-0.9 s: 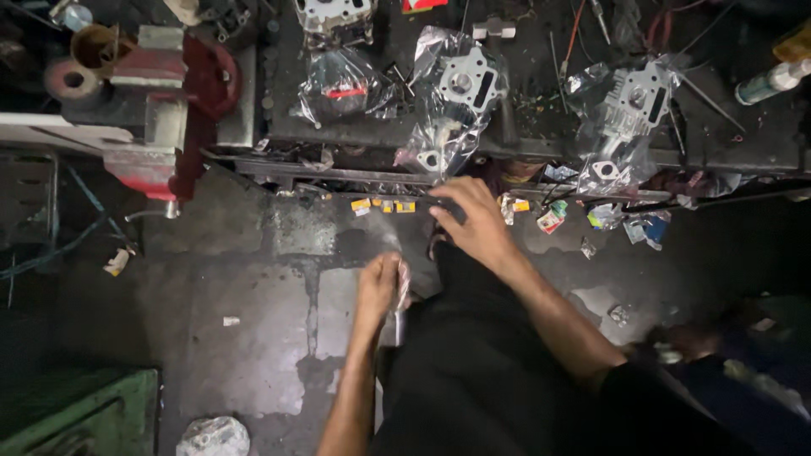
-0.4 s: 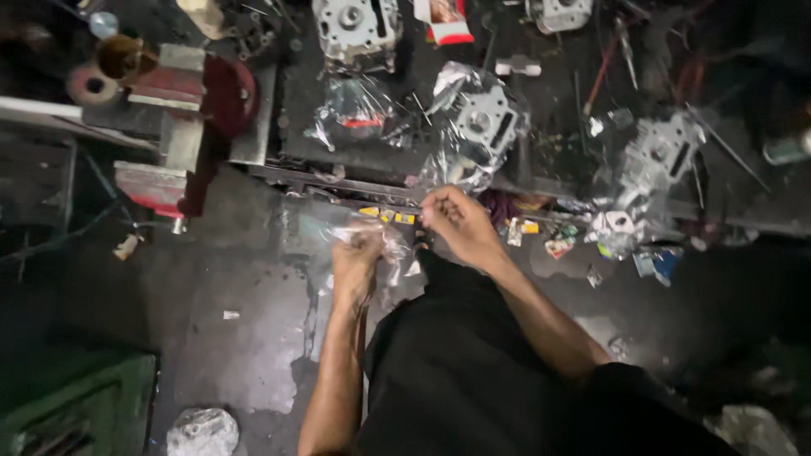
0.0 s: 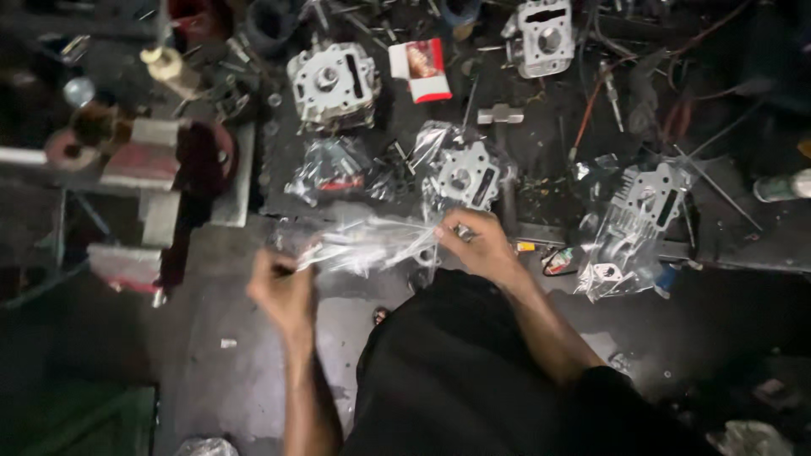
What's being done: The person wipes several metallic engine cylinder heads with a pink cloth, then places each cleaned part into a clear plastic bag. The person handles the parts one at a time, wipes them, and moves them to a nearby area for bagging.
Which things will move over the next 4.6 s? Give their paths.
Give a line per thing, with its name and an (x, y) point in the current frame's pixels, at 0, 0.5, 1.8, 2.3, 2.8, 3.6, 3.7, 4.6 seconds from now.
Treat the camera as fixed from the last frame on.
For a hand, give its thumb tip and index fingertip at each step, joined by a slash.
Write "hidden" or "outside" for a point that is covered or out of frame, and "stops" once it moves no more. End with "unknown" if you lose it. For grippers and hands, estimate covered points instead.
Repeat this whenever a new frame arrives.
clear plastic bag: (367, 244) (342, 269) (314, 230) (438, 196) (490, 213) (636, 266) (636, 261) (575, 144)
silver engine cylinder head: (542, 38) (541, 41) hidden (461, 227) (490, 265) (632, 241) (621, 236) (569, 138)
left hand: (323, 248)/(306, 262) (315, 250)/(311, 252) (446, 278)/(439, 272) (467, 336)/(485, 334) (447, 315)/(435, 311) (543, 339)/(535, 306) (562, 354)/(569, 345) (545, 169)/(577, 142)
right hand: (429, 241)/(435, 239) (542, 7)/(562, 15) (406, 293)/(452, 261) (497, 249)/(508, 215) (526, 280)/(523, 231) (660, 292)/(650, 233) (658, 284)/(656, 230) (550, 128)/(560, 101)

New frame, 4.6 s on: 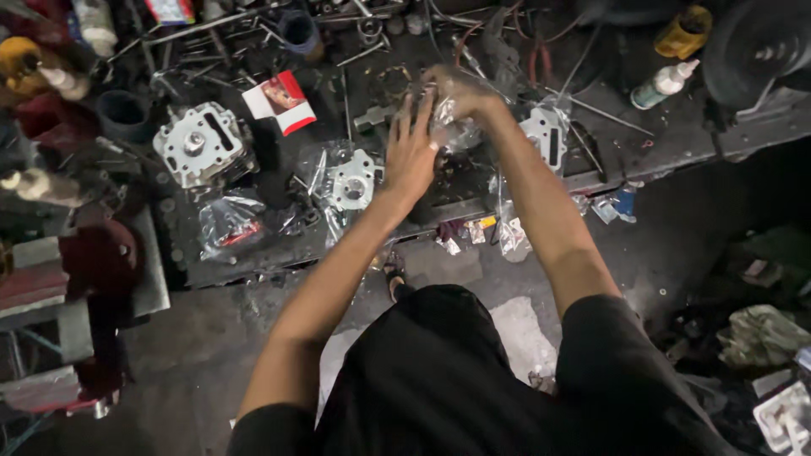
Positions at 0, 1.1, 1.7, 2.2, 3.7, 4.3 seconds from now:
clear plastic bag: (452, 120) (465, 101) (448, 110) (455, 99) (455, 117) (457, 130)
silver engine cylinder head: (452, 117) (466, 107) (447, 118) (455, 110) (454, 125) (457, 135)
left hand: (428, 154)/(444, 120) (440, 132)/(444, 114) (419, 137)/(448, 126) (451, 136)/(452, 123) (435, 145)/(447, 107) (438, 157)/(454, 114)
right hand: (430, 113)/(430, 86) (468, 142)/(504, 119) (450, 159)/(454, 131) (445, 167)/(460, 139) (463, 136)/(466, 123) (482, 144)/(468, 127)

